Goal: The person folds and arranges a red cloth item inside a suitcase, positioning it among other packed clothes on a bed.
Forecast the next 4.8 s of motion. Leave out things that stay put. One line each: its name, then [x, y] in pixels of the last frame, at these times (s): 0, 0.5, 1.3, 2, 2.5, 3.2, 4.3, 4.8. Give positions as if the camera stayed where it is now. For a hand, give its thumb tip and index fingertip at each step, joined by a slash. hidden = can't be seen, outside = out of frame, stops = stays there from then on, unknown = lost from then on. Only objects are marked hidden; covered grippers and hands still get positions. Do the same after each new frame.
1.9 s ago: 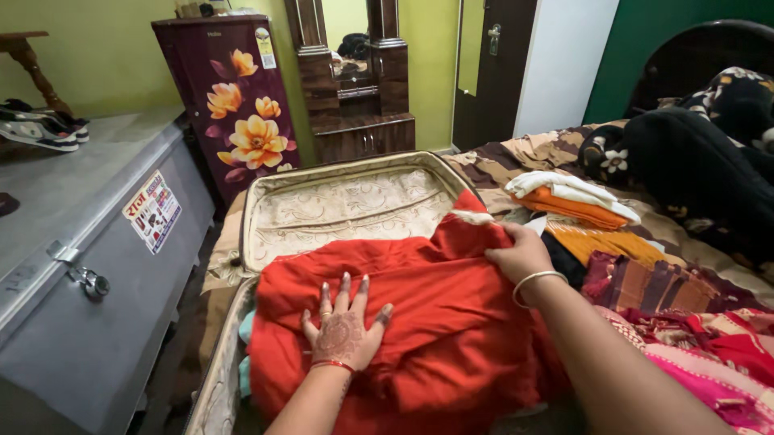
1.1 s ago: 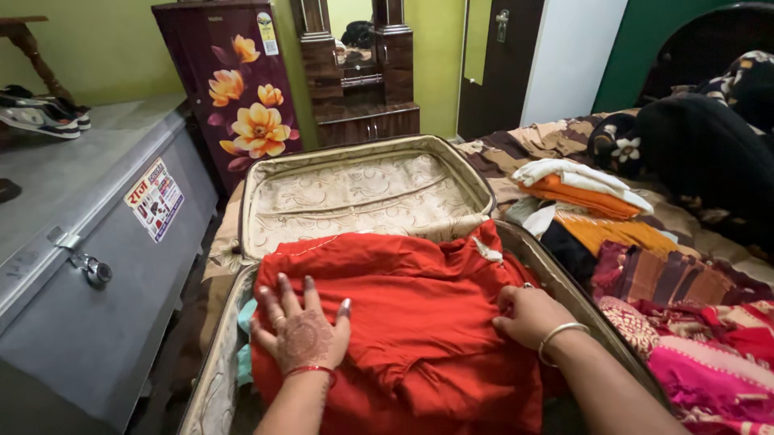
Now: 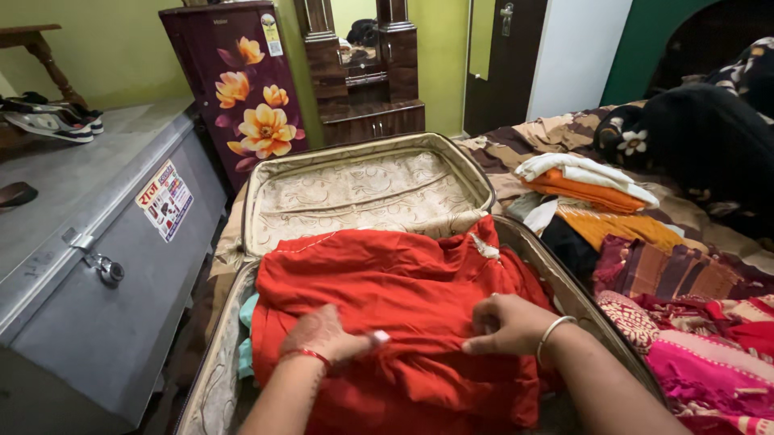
red garment with white bird print: [399, 326] [404, 316] [463, 314] [463, 310] [473, 315] [476, 318] [477, 311] [454, 303]
left hand: [385, 339]/[331, 316] [374, 268]/[356, 275] [461, 344]/[433, 302] [546, 302]/[505, 257] [545, 258]/[524, 233] [366, 307]/[313, 283] [327, 268]/[273, 255] [311, 248]/[303, 240]
right hand: [469, 352]/[485, 338] [450, 309]/[452, 301] [711, 250]/[709, 239] [749, 296]/[765, 295] [591, 285]/[570, 257] [628, 279]/[648, 254] [524, 252]/[502, 233] [488, 232]/[481, 229]

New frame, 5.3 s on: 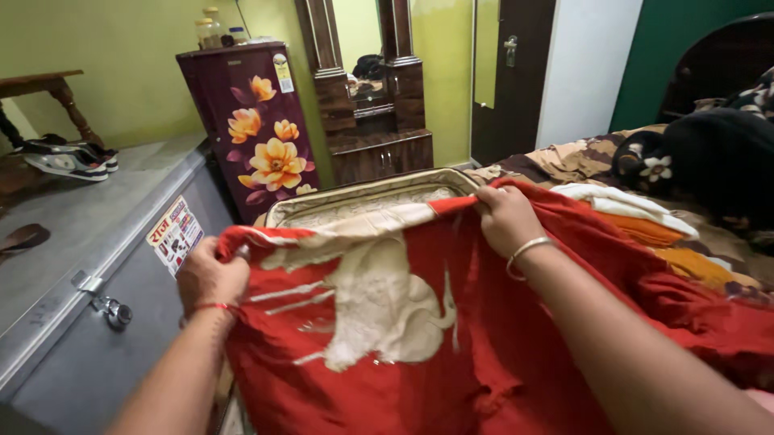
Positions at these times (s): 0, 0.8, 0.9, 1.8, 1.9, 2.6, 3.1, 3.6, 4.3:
red garment with white bird print: [447, 308] [459, 331] [473, 332] [473, 277] [470, 281] [460, 283] [453, 265] [495, 249] [543, 328]
left hand: [246, 249]/[229, 253] [420, 362]/[397, 333] [451, 418]/[427, 371] [363, 287]/[379, 270] [375, 297]/[402, 284] [384, 349]/[377, 328] [356, 304]/[349, 302] [307, 235]/[297, 237] [352, 282]/[328, 287]
right hand: [478, 204]/[477, 201] [536, 345]/[502, 292] [577, 382]/[532, 338] [554, 315]/[537, 290] [571, 311]/[555, 308] [546, 333]/[541, 310] [569, 271]/[574, 269] [651, 175]/[649, 176] [733, 135]/[725, 123]

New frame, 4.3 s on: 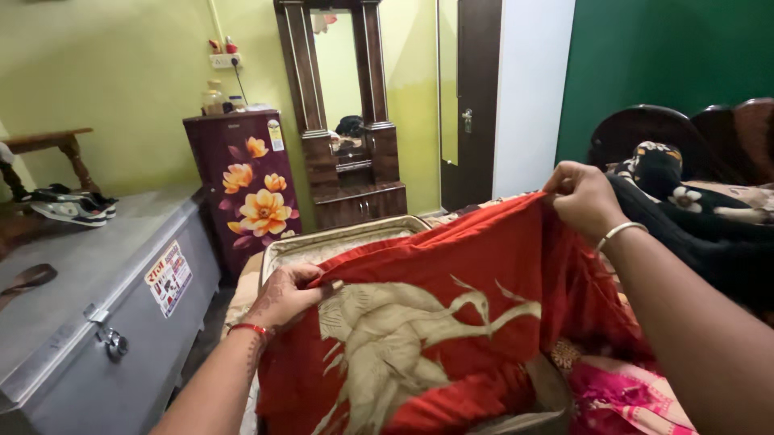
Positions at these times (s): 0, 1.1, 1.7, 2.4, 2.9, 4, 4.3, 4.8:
red garment with white bird print: [453, 314] [463, 334] [438, 333] [444, 316] [428, 333] [397, 357] [396, 361] [404, 355]
left hand: [336, 288]/[320, 293] [387, 396]/[372, 384] [476, 325]/[427, 334] [356, 316]/[354, 311] [296, 335]/[298, 323] [257, 330]/[259, 325] [272, 325]/[274, 318] [287, 327]/[285, 303]
right hand: [551, 199]/[546, 193] [504, 209]/[497, 204] [441, 226]/[443, 222] [491, 201]/[488, 197] [536, 215]/[531, 209] [489, 272]/[485, 266] [467, 283]/[465, 282] [438, 286]/[446, 280]

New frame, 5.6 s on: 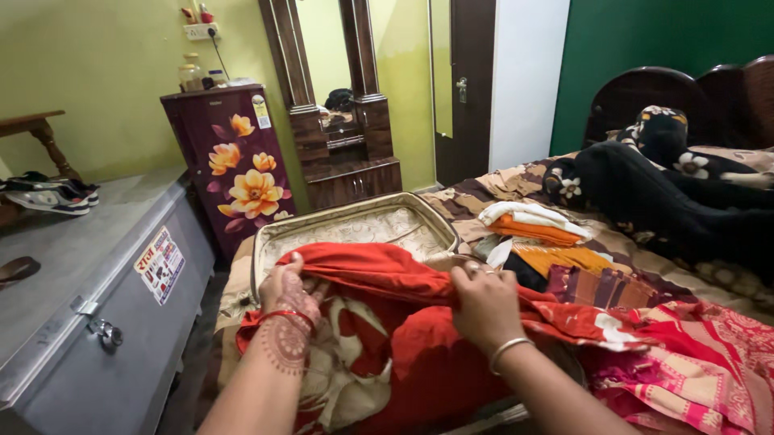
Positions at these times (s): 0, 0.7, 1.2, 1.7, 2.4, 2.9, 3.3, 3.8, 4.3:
red garment with white bird print: [393, 308] [391, 330] [388, 343] [388, 343] [402, 334] [379, 317] [338, 303] [322, 321] [330, 326]
left hand: [299, 253]/[295, 256] [285, 282]/[282, 289] [276, 287]/[270, 287] [308, 296]/[305, 305] [402, 280]/[400, 275] [343, 253]/[327, 241] [320, 237]/[343, 257] [290, 249]/[318, 251] [300, 254]/[326, 253]
right hand: [461, 300]/[457, 280] [464, 272]/[458, 268] [430, 374]/[432, 359] [441, 271]/[439, 270] [451, 257]/[443, 248] [457, 273]/[458, 264] [326, 392]/[327, 336] [395, 333]/[393, 309] [388, 336]/[381, 296]

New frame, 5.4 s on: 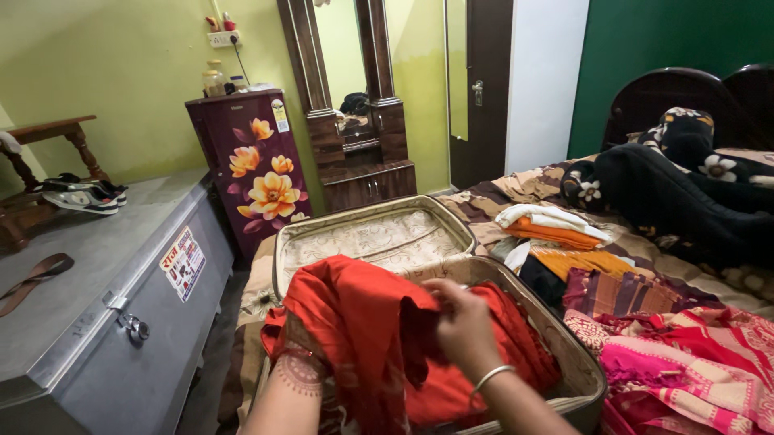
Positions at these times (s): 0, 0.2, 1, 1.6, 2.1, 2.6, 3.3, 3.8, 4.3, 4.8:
red garment with white bird print: [357, 332] [358, 332] [357, 341] [390, 332] [430, 324] [429, 323] [423, 336] [431, 324] [436, 310] [418, 329]
left hand: [326, 272]/[344, 266] [325, 273]/[343, 266] [338, 280]/[353, 271] [348, 268]/[360, 261] [351, 261]/[370, 255] [352, 257]/[346, 242] [370, 275]/[349, 249] [357, 274]/[342, 264] [364, 290]/[367, 267] [412, 299]/[405, 254]
right hand: [446, 310]/[427, 283] [455, 300]/[441, 284] [427, 324]/[421, 313] [473, 251]/[468, 256] [521, 216]/[524, 210] [526, 233]/[509, 232] [489, 245]/[497, 242] [500, 218]/[502, 217] [504, 168]/[502, 160] [446, 208]/[447, 199]

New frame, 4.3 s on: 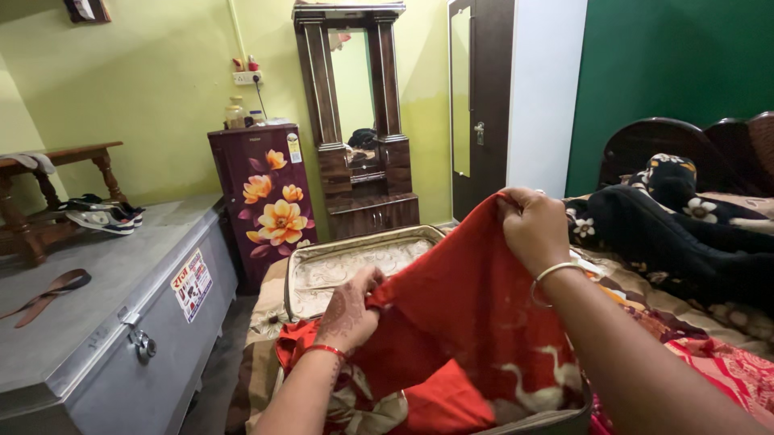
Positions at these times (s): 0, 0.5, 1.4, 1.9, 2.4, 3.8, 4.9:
red garment with white bird print: [441, 320] [425, 336] [380, 340] [375, 347] [378, 345] [377, 351] [391, 338]
left hand: [377, 301]/[380, 281] [421, 309]/[414, 271] [370, 263]/[368, 290] [361, 270]/[365, 293] [361, 265]/[366, 295] [348, 293]/[357, 298] [370, 330]/[373, 282]
right hand: [501, 199]/[500, 192] [451, 231]/[452, 224] [445, 327]/[446, 322] [418, 372]/[421, 367] [426, 353]/[427, 344] [419, 339]/[414, 328] [447, 253]/[442, 229]

